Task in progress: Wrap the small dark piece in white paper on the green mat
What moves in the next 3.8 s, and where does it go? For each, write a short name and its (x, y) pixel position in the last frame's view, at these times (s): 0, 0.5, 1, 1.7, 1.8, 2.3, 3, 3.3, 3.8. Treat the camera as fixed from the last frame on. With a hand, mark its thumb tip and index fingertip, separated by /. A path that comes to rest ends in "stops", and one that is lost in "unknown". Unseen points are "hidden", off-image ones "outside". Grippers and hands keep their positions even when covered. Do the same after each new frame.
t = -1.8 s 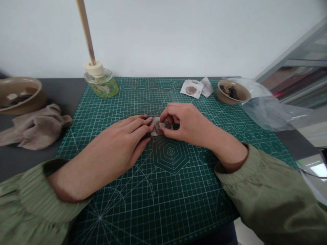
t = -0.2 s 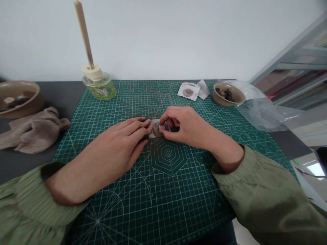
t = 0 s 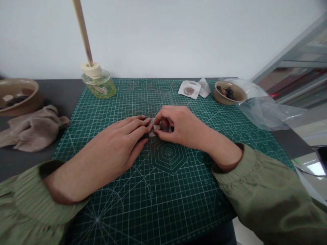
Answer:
small dark stone-like piece: (162, 125) (169, 125) (161, 126) (166, 127) (169, 123) (154, 127) (154, 133) (154, 135) (154, 137)
left hand: (149, 140)/(155, 127) (149, 141)/(156, 128) (149, 140)/(155, 128) (149, 141)/(155, 129) (149, 141)/(155, 129) (153, 135)/(151, 123) (151, 139)/(152, 131) (153, 139)/(156, 131) (157, 142)/(159, 134)
right hand: (159, 129)/(159, 128) (161, 129)/(160, 127) (160, 129)/(158, 129) (160, 129)/(160, 127) (160, 128)/(160, 127) (153, 144)/(155, 125) (156, 155)/(155, 129) (152, 146)/(160, 132) (155, 148)/(158, 132)

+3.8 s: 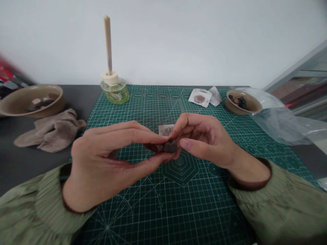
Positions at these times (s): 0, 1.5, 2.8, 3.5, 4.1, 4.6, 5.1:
left hand: (172, 152)/(176, 144) (170, 155)/(173, 149) (165, 148)/(168, 145) (169, 156)/(170, 145) (168, 162)/(168, 148) (172, 161)/(170, 150) (170, 159)/(169, 148)
right hand: (171, 158)/(174, 142) (173, 174)/(177, 150) (171, 175)/(177, 150) (169, 168)/(179, 148) (173, 177)/(181, 150) (213, 169)/(173, 146) (205, 162)/(165, 139)

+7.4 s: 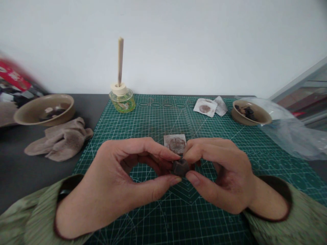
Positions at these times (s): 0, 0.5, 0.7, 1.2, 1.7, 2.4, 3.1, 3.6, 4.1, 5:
small dark stone-like piece: (180, 167) (180, 167) (180, 167) (180, 167) (180, 166) (178, 160) (179, 160) (178, 159) (177, 158) (174, 144)
left hand: (181, 179)/(182, 165) (180, 180)/(181, 164) (180, 179)/(181, 163) (180, 180)/(181, 164) (180, 177)/(181, 164) (178, 170)/(180, 155) (179, 174)/(183, 155) (174, 171)/(181, 155) (176, 172)/(180, 155) (164, 156)/(172, 145)
right hand: (180, 177)/(188, 178) (180, 176)/(189, 180) (180, 177)/(190, 181) (180, 178)/(191, 179) (180, 175)/(191, 179) (179, 168)/(183, 154) (178, 165)/(183, 154) (178, 163)/(183, 155) (178, 163)/(180, 153) (176, 146)/(174, 142)

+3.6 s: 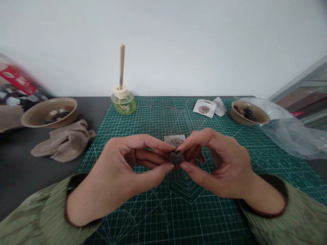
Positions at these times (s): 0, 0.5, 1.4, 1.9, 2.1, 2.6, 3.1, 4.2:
small dark stone-like piece: (177, 158) (177, 157) (174, 144) (174, 143) (174, 143) (173, 152) (174, 151) (180, 143)
left hand: (173, 169)/(180, 153) (175, 170)/(178, 154) (164, 156)/(172, 145) (165, 158)/(173, 148) (166, 156)/(172, 141) (172, 157)/(172, 151) (170, 157)/(179, 147) (168, 153)/(169, 138)
right hand: (178, 162)/(181, 153) (177, 162)/(179, 152) (176, 146)/(174, 142) (176, 145)/(176, 143) (172, 148)/(175, 143) (173, 165)/(174, 147) (174, 170)/(180, 144) (175, 151)/(177, 141)

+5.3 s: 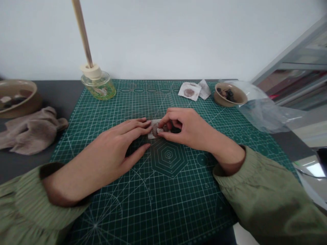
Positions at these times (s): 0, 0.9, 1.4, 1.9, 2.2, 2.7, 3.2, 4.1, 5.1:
small dark stone-like piece: (165, 129) (165, 125) (164, 127) (169, 123) (168, 125) (162, 127) (167, 121) (161, 124) (155, 130)
right hand: (158, 133)/(159, 131) (158, 131)/(159, 128) (158, 132)/(159, 129) (160, 129)/(162, 126) (159, 129)/(160, 126) (157, 131)/(158, 128) (160, 127)/(161, 125) (159, 129)/(160, 126) (153, 143)/(156, 127)

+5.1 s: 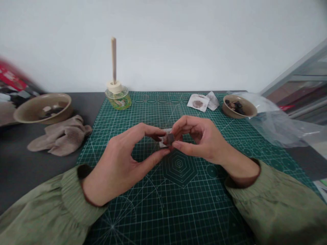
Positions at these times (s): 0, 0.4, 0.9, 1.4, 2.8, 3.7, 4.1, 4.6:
small dark stone-like piece: (169, 140) (170, 147) (170, 149) (170, 156) (171, 159) (169, 155) stops
left hand: (167, 149)/(165, 137) (168, 151)/(165, 146) (166, 153)/(164, 149) (170, 152)/(165, 154) (173, 167)/(171, 156) (173, 162)/(172, 160) (171, 162)/(167, 150) (171, 163)/(167, 150)
right hand: (167, 152)/(170, 137) (167, 156)/(169, 141) (172, 166)/(171, 144) (173, 172)/(171, 153) (177, 185)/(176, 151) (163, 164)/(166, 142) (168, 155)/(171, 146) (164, 171)/(176, 152)

